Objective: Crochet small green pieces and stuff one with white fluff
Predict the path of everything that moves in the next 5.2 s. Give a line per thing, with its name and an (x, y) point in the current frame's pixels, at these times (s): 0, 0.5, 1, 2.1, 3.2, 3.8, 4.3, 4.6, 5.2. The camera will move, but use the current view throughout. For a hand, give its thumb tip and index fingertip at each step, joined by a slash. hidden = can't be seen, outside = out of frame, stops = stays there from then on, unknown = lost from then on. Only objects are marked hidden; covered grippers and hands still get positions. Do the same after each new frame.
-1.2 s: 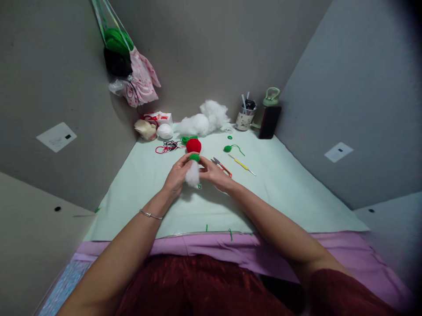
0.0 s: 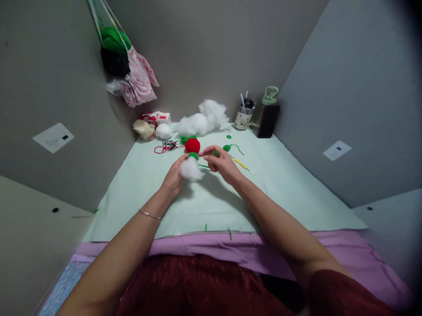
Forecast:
wad of white fluff: (191, 169) (199, 173) (193, 174) (196, 171) (196, 173) (190, 173) (193, 177) (195, 177) (191, 177)
left hand: (194, 163)/(195, 156) (196, 164)/(193, 158) (195, 164)/(191, 159) (195, 164)/(190, 160) (198, 164)/(191, 160) (191, 158)/(186, 159) (195, 162)/(189, 162) (198, 163)/(192, 162) (193, 163)/(188, 163)
right hand: (203, 156)/(208, 154) (198, 163)/(204, 170) (199, 169)/(199, 173) (200, 165)/(203, 169) (199, 165)/(202, 170) (197, 160)/(202, 165) (194, 165)/(199, 169) (198, 167)/(204, 173) (193, 171)/(198, 176)

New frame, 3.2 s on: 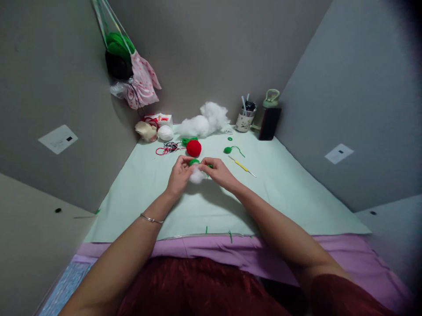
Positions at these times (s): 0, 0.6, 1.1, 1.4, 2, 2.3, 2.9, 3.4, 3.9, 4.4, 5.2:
left hand: (199, 166)/(193, 161) (192, 160)/(187, 160) (197, 164)/(190, 164) (199, 165)/(193, 164) (195, 165)/(189, 165) (199, 164)/(193, 162) (192, 165)/(187, 167) (197, 164)/(189, 163) (195, 162)/(193, 161) (197, 167)/(192, 164) (195, 166)/(189, 166)
right hand: (200, 167)/(203, 172) (198, 162)/(203, 167) (195, 167)/(200, 170) (199, 169)/(205, 175) (194, 173)/(199, 178) (198, 167)/(207, 173) (196, 173)/(200, 177) (197, 170)/(201, 174) (199, 161)/(207, 169) (197, 171)/(201, 176) (202, 175)/(200, 176)

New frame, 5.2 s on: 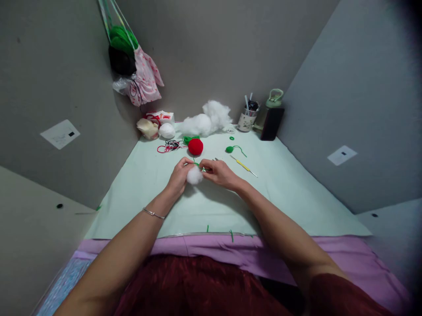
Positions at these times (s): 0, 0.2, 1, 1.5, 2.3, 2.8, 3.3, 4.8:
right hand: (204, 174)/(203, 174) (202, 169)/(205, 171) (200, 166)/(204, 171) (199, 168)/(200, 172) (198, 166)/(202, 173) (202, 163)/(207, 170) stops

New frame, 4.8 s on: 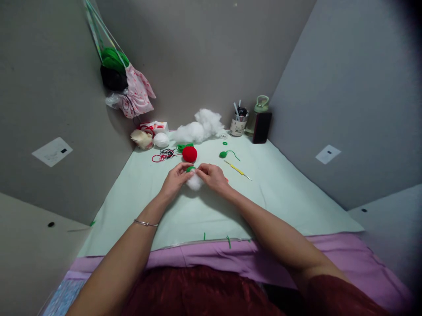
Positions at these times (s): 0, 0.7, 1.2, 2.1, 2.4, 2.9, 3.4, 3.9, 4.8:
small green crocheted piece: (190, 169) (188, 170) (184, 166) (186, 167) (210, 199) (191, 168) stops
wad of white fluff: (194, 182) (188, 184) (187, 178) (192, 177) (205, 207) (185, 176) (192, 177) stops
left hand: (195, 172)/(193, 165) (190, 173)/(189, 168) (187, 168)/(183, 164) (190, 175)/(187, 167) (207, 203)/(214, 197) (190, 170)/(189, 166) (194, 172)/(190, 167) (196, 171)/(191, 167) (196, 172)/(195, 167)
right hand: (196, 170)/(199, 177) (191, 180)/(190, 182) (195, 171)/(198, 168) (192, 180)/(198, 187) (194, 174)/(191, 165) (194, 170)/(199, 181) (197, 169)/(201, 172) (195, 173)/(201, 180) (196, 174)/(199, 179)

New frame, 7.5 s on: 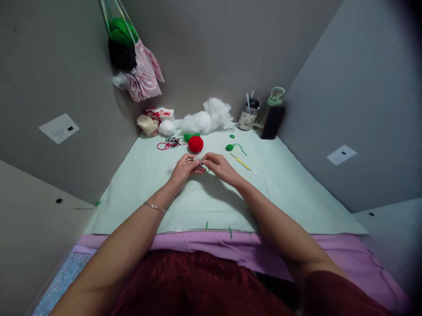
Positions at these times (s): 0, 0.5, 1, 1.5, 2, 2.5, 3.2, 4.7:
right hand: (203, 162)/(205, 166) (198, 157)/(201, 167) (200, 160)/(206, 168) (197, 166)/(197, 171) (207, 153)/(212, 156) (200, 165)/(204, 170) (199, 166)/(199, 171) (200, 162)/(206, 169)

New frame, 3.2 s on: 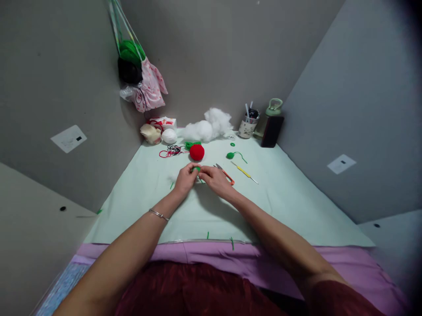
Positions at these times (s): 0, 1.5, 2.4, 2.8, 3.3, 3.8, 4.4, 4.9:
right hand: (200, 175)/(201, 180) (201, 170)/(207, 177) (204, 166)/(210, 173) (200, 177)/(204, 176) (201, 170)/(207, 176) (200, 168)/(203, 178) (198, 174)/(199, 180) (201, 171)/(207, 178)

